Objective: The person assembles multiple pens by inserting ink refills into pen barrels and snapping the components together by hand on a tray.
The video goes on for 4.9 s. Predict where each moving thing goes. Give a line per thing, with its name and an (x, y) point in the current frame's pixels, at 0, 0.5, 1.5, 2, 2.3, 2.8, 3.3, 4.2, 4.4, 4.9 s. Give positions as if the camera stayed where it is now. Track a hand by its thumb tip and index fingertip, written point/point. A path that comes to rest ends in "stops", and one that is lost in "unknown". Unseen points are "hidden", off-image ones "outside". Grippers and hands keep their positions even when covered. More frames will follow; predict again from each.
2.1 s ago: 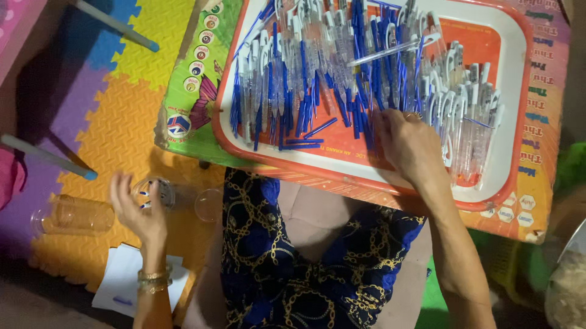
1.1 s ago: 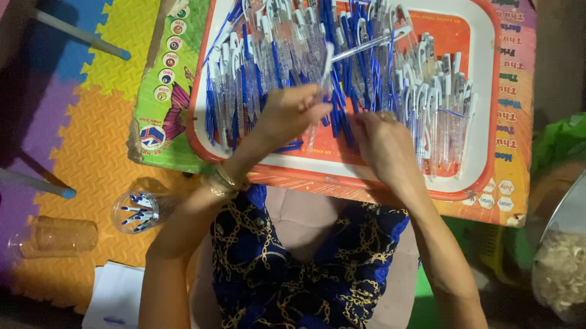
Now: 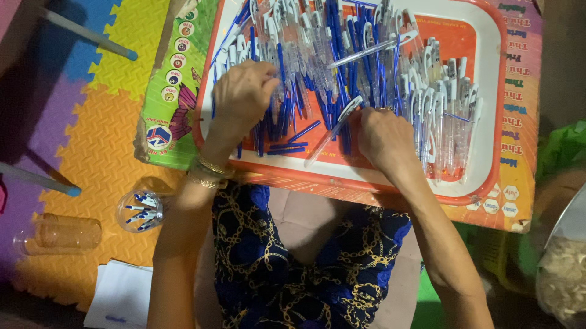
thin blue ink refill: hidden hidden (390, 90) (375, 96) (376, 96) (383, 96) (374, 99) (371, 108) stops
left hand: (279, 82)/(274, 77) (272, 79)/(268, 76) (284, 107)/(277, 105) (285, 116)/(277, 115) (281, 119)/(281, 119) (308, 110)/(311, 104) (319, 117)/(326, 110) (326, 115)/(332, 105) (326, 123)/(332, 110) (333, 127)/(342, 108)
right hand: (362, 127)/(366, 125) (361, 125)/(368, 124) (366, 128)/(370, 118) (355, 110)/(354, 114) (355, 113)/(355, 114) (356, 107)/(360, 104) (345, 110)/(351, 104) (385, 98)/(365, 102) (388, 98)/(369, 102) (365, 108)/(355, 111)

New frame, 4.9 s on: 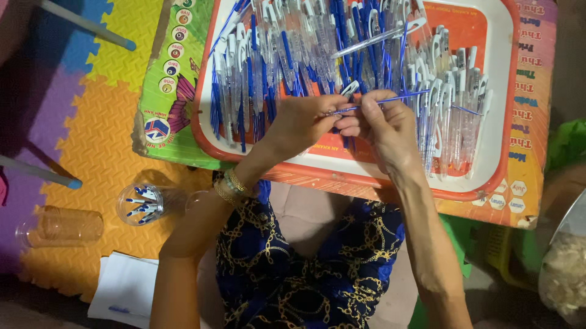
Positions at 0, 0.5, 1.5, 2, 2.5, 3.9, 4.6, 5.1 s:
thin blue ink refill: (379, 101) (392, 101) (381, 108) (383, 99) (394, 97) (330, 91) (339, 86) (330, 85)
small metal pen spring: (326, 114) (340, 108) (347, 113) (352, 109) (356, 109) (369, 120) stops
left hand: (337, 118)/(347, 99) (342, 111)/(345, 104) (345, 119)/(353, 103) (357, 118)/(360, 97) (362, 119)/(367, 103) (365, 128)/(370, 113) (363, 127)/(367, 107) (366, 122)/(369, 111)
right hand: (371, 98)/(361, 102) (379, 96)/(368, 99) (369, 104)/(362, 105) (383, 95)/(370, 98) (373, 102)/(372, 98) (375, 117)/(379, 111) (366, 122)/(374, 117) (372, 120)/(369, 128)

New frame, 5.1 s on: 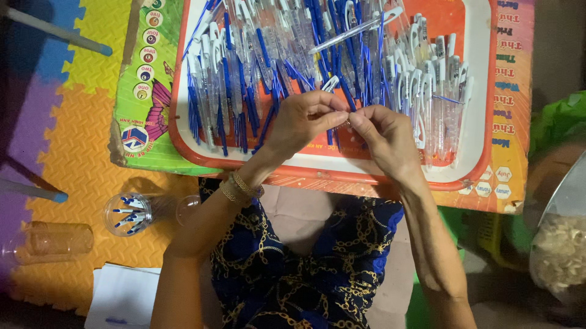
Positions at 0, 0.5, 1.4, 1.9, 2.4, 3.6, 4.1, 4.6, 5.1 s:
thin blue ink refill: (307, 82) (309, 83) (300, 81) (303, 82) (298, 81) (323, 90) (333, 133) (358, 97) (361, 93)
small metal pen spring: (349, 115) (344, 116) (343, 121) (343, 126) (348, 113) (360, 108) hidden hidden hidden
left hand: (346, 117)/(348, 106) (343, 112)/(342, 103) (340, 112)/(332, 106) (342, 116)/(331, 113) (341, 114)/(328, 108) (335, 100)/(333, 72) (361, 114)/(364, 103) (358, 99)/(365, 89) (360, 101)/(366, 92)
right hand: (352, 115)/(350, 123) (352, 119)/(351, 110) (346, 119)/(345, 122) (346, 120)/(342, 125) (347, 120)/(354, 102) (363, 112)/(365, 105) (372, 109)/(379, 91) (372, 97)/(379, 83) (372, 96)/(368, 91)

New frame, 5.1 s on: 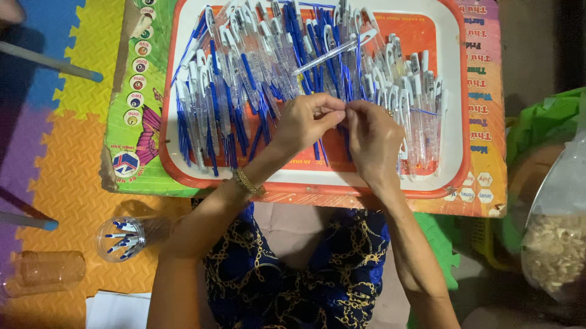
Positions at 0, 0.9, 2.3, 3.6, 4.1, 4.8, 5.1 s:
clear pen barrel with white clip: (312, 101) (312, 101) (312, 101) (312, 101) (312, 101) (305, 117) (302, 121)
thin blue ink refill: (342, 108) (342, 106) (344, 109) hidden (344, 102) (370, 87) (373, 83)
small metal pen spring: hidden hidden hidden hidden (300, 96) (331, 95) (337, 93)
left hand: (342, 116)/(348, 106) (341, 110)/(349, 97) (340, 109)/(347, 99) (286, 99)/(282, 78) (313, 94)/(305, 84) (307, 141)/(301, 113) (302, 133)/(301, 119)
right hand: (352, 110)/(348, 107) (350, 107)/(353, 100) (352, 108)/(359, 99) (307, 152)/(299, 167) (350, 104)/(338, 87) (365, 87)/(355, 83) (365, 81)/(354, 78)

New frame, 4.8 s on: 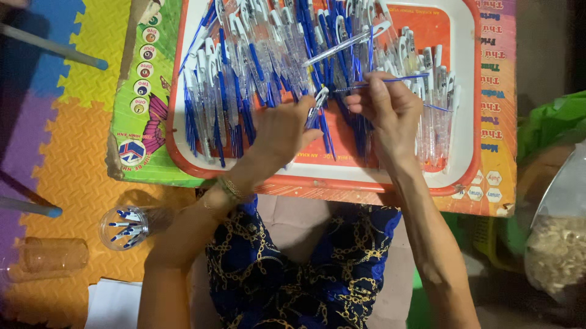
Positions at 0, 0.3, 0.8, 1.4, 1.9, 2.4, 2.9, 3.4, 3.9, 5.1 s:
clear pen barrel with white clip: (313, 111) (311, 115) (321, 116) (327, 114) (322, 96) (317, 95) (322, 88) (349, 94) (352, 103) (355, 110)
thin blue ink refill: (383, 82) (386, 78) (411, 63) (415, 53) (320, 108) (317, 111) (321, 108) (333, 117) (337, 126) (337, 125)
blue pen plunger: (326, 136) (326, 136) (326, 136) (326, 136) (326, 136) (330, 126) (357, 122) (375, 100) (357, 123) (424, 57)
small metal pen spring: (342, 90) (348, 88) (362, 83) (366, 87) hidden hidden hidden hidden hidden hidden
left hand: (315, 135)/(310, 107) (309, 127)/(309, 113) (315, 120)/(323, 118) (321, 114)/(332, 115) (325, 104)/(333, 90) (319, 97)/(327, 85) (324, 92)/(336, 76) (348, 100)/(360, 82) (353, 106)/(364, 93) (352, 113)/(367, 117)
right hand: (377, 81)/(367, 77) (377, 75)/(366, 72) (397, 66)/(385, 66) (393, 59)/(381, 65) (362, 93)/(357, 83) (339, 153)/(340, 142) (379, 116)/(373, 113) (406, 94)/(403, 92) (357, 124)/(359, 110) (426, 54)/(448, 33)

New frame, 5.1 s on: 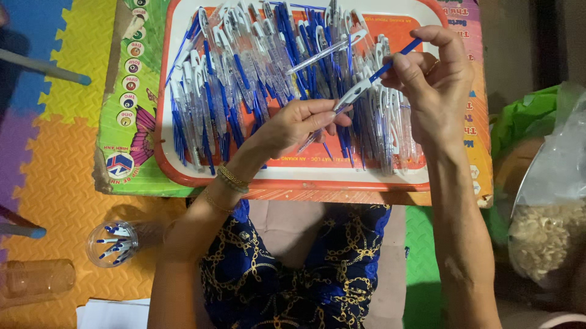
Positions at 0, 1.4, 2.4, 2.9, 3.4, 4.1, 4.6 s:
clear pen barrel with white clip: (336, 111) (330, 119) (330, 118) (322, 106) (326, 105) (325, 110) (316, 107)
thin blue ink refill: (320, 127) (318, 133) (317, 134) (312, 123) (315, 121) (315, 126) (307, 126)
blue pen plunger: (396, 59) (376, 72) (378, 72) (357, 56) (367, 56) (341, 87) (332, 79)
left hand: (334, 115)/(348, 118) (334, 125)/(344, 113) (333, 124)/(342, 112) (326, 110)/(335, 99) (326, 114)/(337, 102) (327, 119)/(336, 100) (319, 118)/(327, 88)
right hand: (398, 57)/(416, 37) (380, 68)/(384, 51) (390, 62)/(391, 47) (367, 50)/(364, 36) (374, 46)/(378, 40) (359, 58)/(354, 58) (354, 75)/(349, 57)

